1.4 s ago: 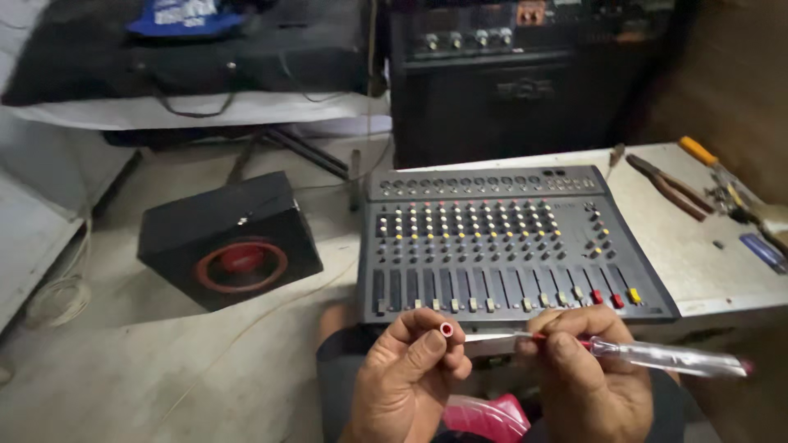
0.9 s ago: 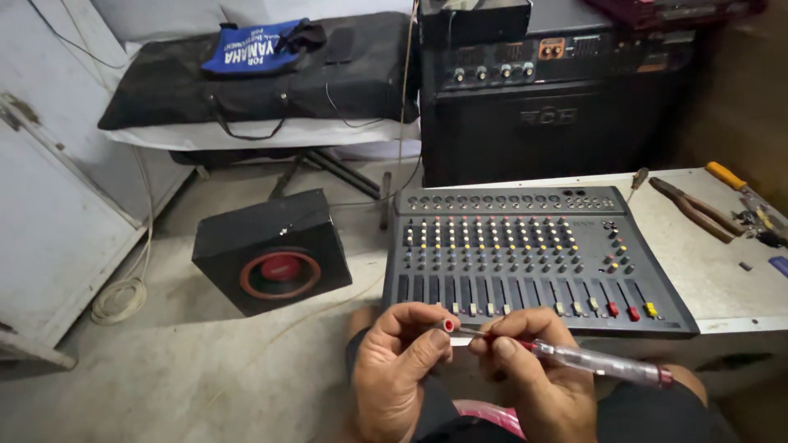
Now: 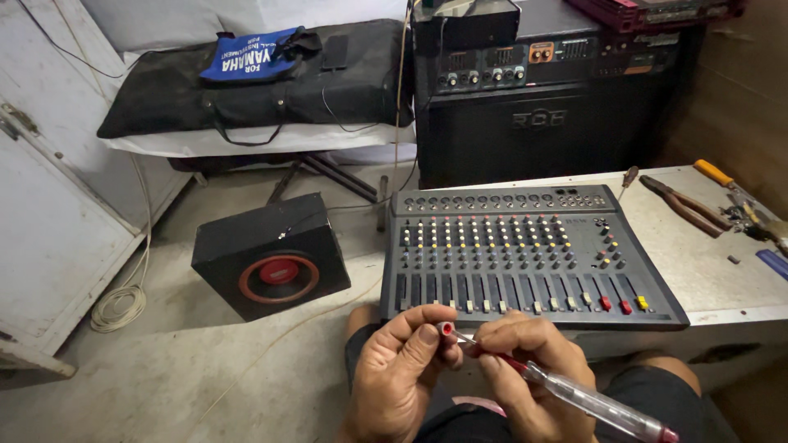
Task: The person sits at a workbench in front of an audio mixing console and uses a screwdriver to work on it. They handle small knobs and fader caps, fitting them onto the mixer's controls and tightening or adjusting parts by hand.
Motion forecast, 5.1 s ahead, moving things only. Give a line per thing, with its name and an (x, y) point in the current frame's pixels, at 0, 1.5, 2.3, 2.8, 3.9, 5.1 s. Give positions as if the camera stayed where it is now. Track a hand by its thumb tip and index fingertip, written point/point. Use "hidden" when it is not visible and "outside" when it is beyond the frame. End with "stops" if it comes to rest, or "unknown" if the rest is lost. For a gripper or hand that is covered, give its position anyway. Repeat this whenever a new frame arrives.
clear-handled red tester screwdriver: (560, 386) (410, 317) (398, 317) (418, 304) (542, 267) (530, 227)
small grey and red knob: (446, 329) (347, 278) (345, 280) (356, 282) (448, 286) (426, 255)
left hand: (430, 329)/(448, 317) (331, 272)/(353, 269) (327, 274)/(349, 272) (342, 278)/(358, 277) (430, 286)/(444, 276) (403, 251)/(424, 259)
right hand: (489, 360)/(495, 347) (361, 292)/(366, 284) (351, 289)/(353, 281) (369, 295)/(373, 288) (464, 283)/(469, 270) (442, 252)/(452, 237)

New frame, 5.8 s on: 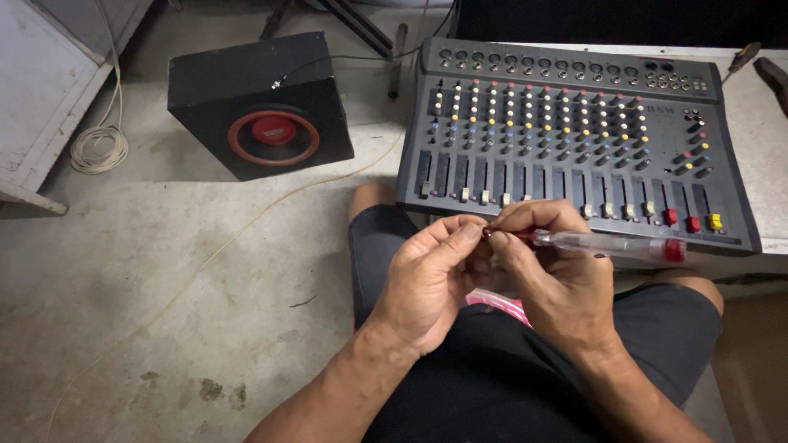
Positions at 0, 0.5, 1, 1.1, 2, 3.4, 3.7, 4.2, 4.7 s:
clear-handled red tester screwdriver: (579, 242) (606, 206) (560, 230) (559, 235) (544, 224) (526, 209) (599, 212) (566, 221) (549, 230)
small grey and red knob: (485, 231) (471, 219) (461, 221) (459, 221) (464, 222) (455, 212) (451, 202) (448, 190) (455, 192)
left hand: (465, 229)/(482, 231) (457, 223)/(463, 218) (445, 225)/(459, 217) (444, 224)/(457, 218) (448, 222)/(458, 215) (441, 214)/(444, 205) (437, 199)/(449, 198) (430, 182)/(452, 188) (446, 194)/(452, 185)
right hand: (502, 241)/(509, 229) (531, 215)/(540, 206) (497, 232)/(506, 221) (492, 238)/(497, 225) (480, 227)/(487, 222) (485, 206)/(477, 211) (557, 187)/(543, 183) (532, 202)/(537, 187) (517, 212)/(506, 198)

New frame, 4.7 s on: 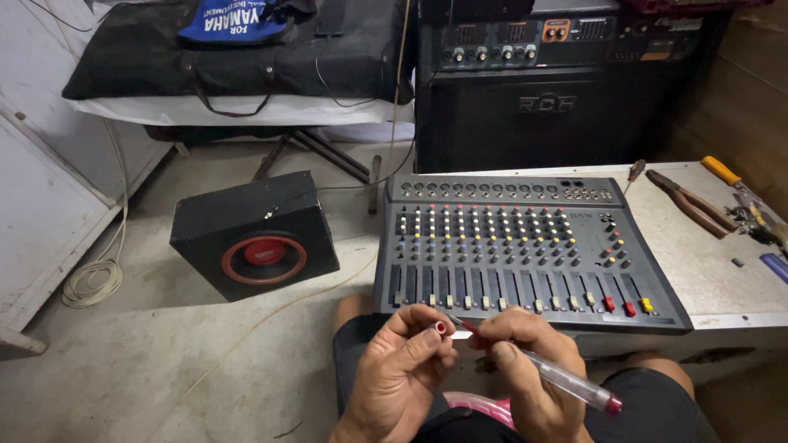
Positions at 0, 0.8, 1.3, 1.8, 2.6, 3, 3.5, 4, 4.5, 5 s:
clear-handled red tester screwdriver: (532, 362) (496, 357) (501, 348) (499, 348) (484, 325) (479, 325) (481, 326) (500, 328) (536, 385) (514, 384)
small grey and red knob: (438, 327) (451, 328) (449, 323) (449, 320) (452, 325) (454, 327) (452, 330) (439, 325) (424, 310) (430, 315)
left hand: (430, 330)/(435, 321) (437, 331)/(440, 325) (432, 322)/(431, 313) (433, 322)/(438, 318) (454, 334)/(452, 313) (458, 337)/(452, 316) (455, 337)/(450, 314) (450, 334)/(439, 311) (432, 309)/(421, 291) (431, 317)/(427, 297)
right hand: (499, 345)/(486, 332) (448, 345)/(466, 335) (452, 342)/(470, 321) (462, 333)/(473, 324) (466, 318)/(463, 316) (462, 320)/(455, 312) (461, 322)/(455, 319) (478, 302)/(454, 305) (511, 379)/(491, 346) (476, 364)/(477, 347)

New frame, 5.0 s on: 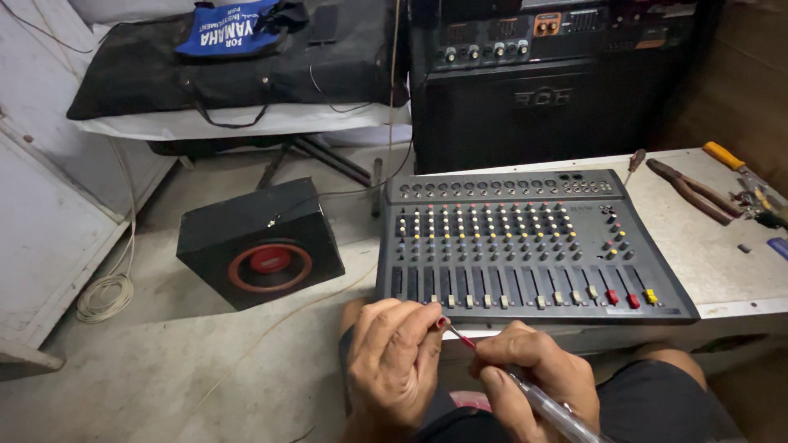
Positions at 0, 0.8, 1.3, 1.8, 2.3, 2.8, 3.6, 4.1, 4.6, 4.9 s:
clear-handled red tester screwdriver: (527, 388) (514, 380) (538, 368) (525, 371) (517, 371) (528, 331) (491, 346) stops
small grey and red knob: (441, 324) (441, 325) (430, 314) (438, 317) (450, 321) (436, 303) (449, 311) stops
left hand: (441, 325)/(437, 306) (444, 322)/(433, 309) (441, 318)/(424, 304) (444, 319)/(433, 307) (445, 324)/(442, 307) (442, 312)/(431, 298) (449, 317)/(460, 309) (454, 316)/(470, 309) stops
right hand: (489, 369)/(489, 352) (469, 353)/(473, 347) (503, 344)/(497, 337) (485, 345)/(482, 341) (475, 346)/(477, 340) (499, 314)/(488, 301) (452, 340)/(458, 314) (457, 336)/(460, 308) stops

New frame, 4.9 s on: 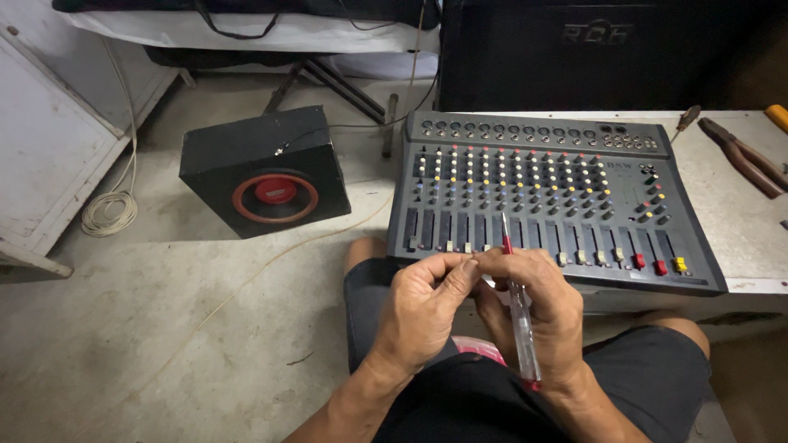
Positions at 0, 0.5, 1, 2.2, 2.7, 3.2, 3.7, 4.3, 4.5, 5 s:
clear-handled red tester screwdriver: (516, 297) (515, 304) (519, 296) (548, 252) (548, 228) (574, 217) (573, 225) (581, 223) (579, 223) (581, 217)
small grey and red knob: (474, 257) (474, 265) (462, 256) (515, 227) (518, 209) (510, 194) (520, 194) stops
left hand: (473, 265)/(488, 264) (457, 261)/(471, 260) (443, 246)/(459, 254) (506, 227)/(513, 233) (508, 216)/(516, 211) (504, 198)/(509, 185) (516, 198)/(515, 184) (523, 197)/(527, 189) stops
right hand: (478, 287)/(486, 260) (479, 283)/(491, 268) (472, 276)/(489, 263) (529, 244)/(533, 229) (525, 222)/(533, 204) (555, 205)/(545, 190) (558, 212)/(551, 204) (566, 212)/(556, 208) (562, 212)/(552, 208) (561, 207)/(553, 203)

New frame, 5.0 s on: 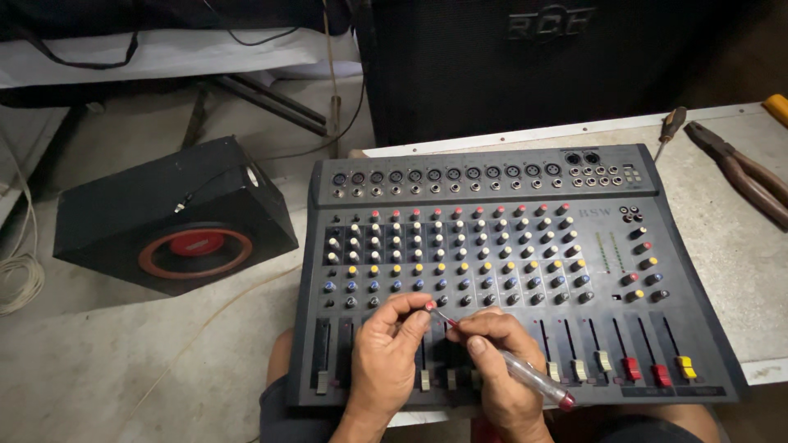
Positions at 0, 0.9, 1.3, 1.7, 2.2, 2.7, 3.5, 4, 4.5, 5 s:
clear-handled red tester screwdriver: (500, 354) (499, 354) (496, 357) (496, 360) (496, 360) (494, 360) (492, 359) (494, 361) (495, 360) (518, 350)
left hand: (425, 316)/(430, 301) (407, 312)/(416, 303) (408, 312)/(418, 301) (407, 310)/(415, 299) (409, 311)/(416, 299) (410, 310)/(417, 301) (411, 309)/(418, 302) (408, 309)/(414, 300) (411, 311)/(418, 302) (403, 305)/(418, 298)
right hand: (474, 340)/(465, 331) (466, 341)/(472, 334) (457, 337)/(466, 335) (454, 337)/(464, 335) (452, 337)/(463, 334) (450, 335)/(460, 333) (449, 338)/(459, 334) (452, 339)/(460, 338) (456, 336)/(464, 336) (485, 334)/(489, 325)

